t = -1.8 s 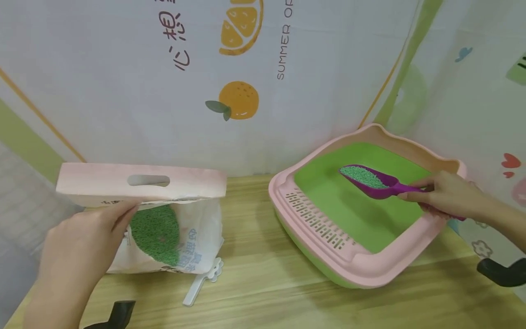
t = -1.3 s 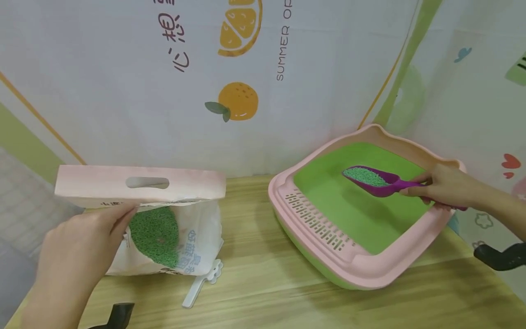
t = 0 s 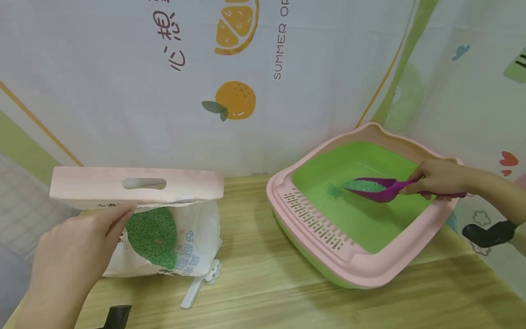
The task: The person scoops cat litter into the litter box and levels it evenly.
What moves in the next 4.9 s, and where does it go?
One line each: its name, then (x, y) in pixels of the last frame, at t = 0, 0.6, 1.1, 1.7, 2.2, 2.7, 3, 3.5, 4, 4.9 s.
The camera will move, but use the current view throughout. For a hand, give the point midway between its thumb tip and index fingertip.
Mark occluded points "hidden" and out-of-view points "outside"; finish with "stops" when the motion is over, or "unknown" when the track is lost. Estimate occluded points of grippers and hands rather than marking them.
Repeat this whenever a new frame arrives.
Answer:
purple plastic scoop: (388, 189) (387, 192) (383, 194) (379, 189) (375, 185) (378, 182) (375, 179) (373, 174) (367, 159) (332, 165)
right hand: (402, 195) (400, 197) (394, 196) (391, 186) (385, 179) (386, 175) (384, 171) (383, 163) (385, 158) (362, 171)

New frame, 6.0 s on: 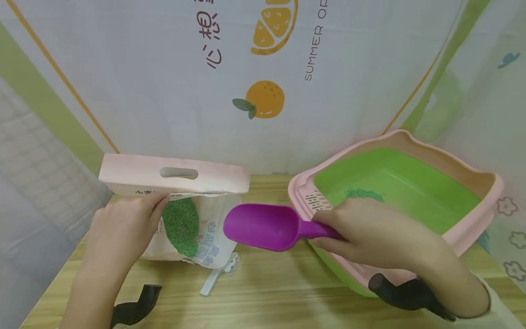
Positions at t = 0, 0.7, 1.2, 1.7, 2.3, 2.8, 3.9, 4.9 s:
purple plastic scoop: (279, 228) (239, 234) (228, 232) (223, 234) (223, 232) (221, 238) (206, 229) (193, 222)
left hand: (162, 201) (161, 203) (161, 202) (163, 211) (168, 216) (162, 217) (158, 218) (155, 217)
right hand: (317, 245) (267, 254) (247, 251) (240, 254) (236, 250) (237, 252) (217, 241) (202, 235)

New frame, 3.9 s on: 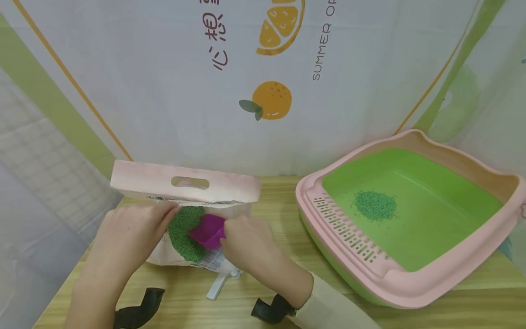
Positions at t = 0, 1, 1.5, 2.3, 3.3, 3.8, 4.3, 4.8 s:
purple plastic scoop: (212, 232) (200, 224) (193, 220) (193, 216) (207, 221) (218, 228) (236, 232) (272, 229)
left hand: (165, 221) (161, 220) (161, 219) (163, 212) (162, 201) stops
right hand: (223, 244) (208, 238) (199, 235) (201, 232) (226, 241) (237, 249) (256, 252) (295, 249)

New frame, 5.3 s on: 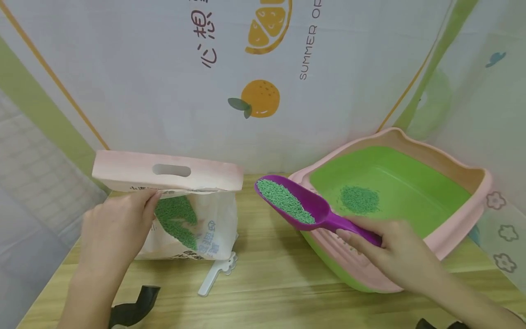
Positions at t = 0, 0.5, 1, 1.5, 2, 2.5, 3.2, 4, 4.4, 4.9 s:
purple plastic scoop: (310, 209) (350, 199) (378, 189) (392, 183) (398, 185) (403, 191) (403, 193) (408, 188) (410, 186) (404, 182)
right hand: (335, 232) (376, 219) (402, 205) (420, 198) (426, 193) (424, 193) (424, 193) (430, 186) (431, 182) (429, 178)

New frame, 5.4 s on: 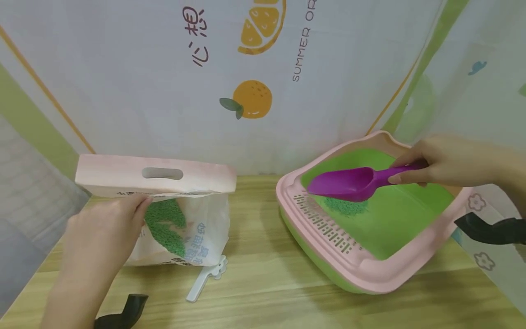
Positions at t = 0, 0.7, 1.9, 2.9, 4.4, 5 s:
purple plastic scoop: (360, 183) (288, 212) (217, 251) (194, 244) (175, 236) (172, 232)
right hand: (390, 182) (320, 228) (241, 259) (205, 250) (185, 245) (179, 242)

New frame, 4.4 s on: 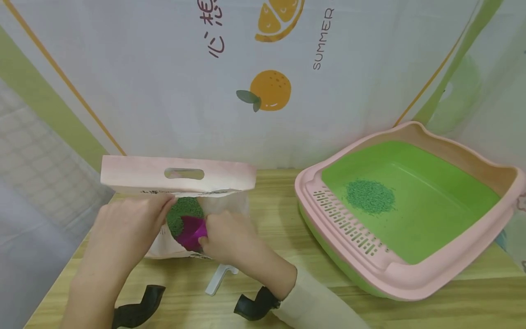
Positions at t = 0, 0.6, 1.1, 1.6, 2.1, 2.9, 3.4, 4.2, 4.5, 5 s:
purple plastic scoop: (194, 232) (190, 228) (187, 224) (194, 221) (203, 221) (214, 225) (236, 230) (322, 213) (354, 204) (396, 192)
left hand: (159, 213) (161, 214) (161, 214) (158, 208) stops
right hand: (204, 242) (198, 238) (193, 237) (208, 238) (221, 238) (234, 236) (259, 243) (350, 233) (385, 227) (428, 214)

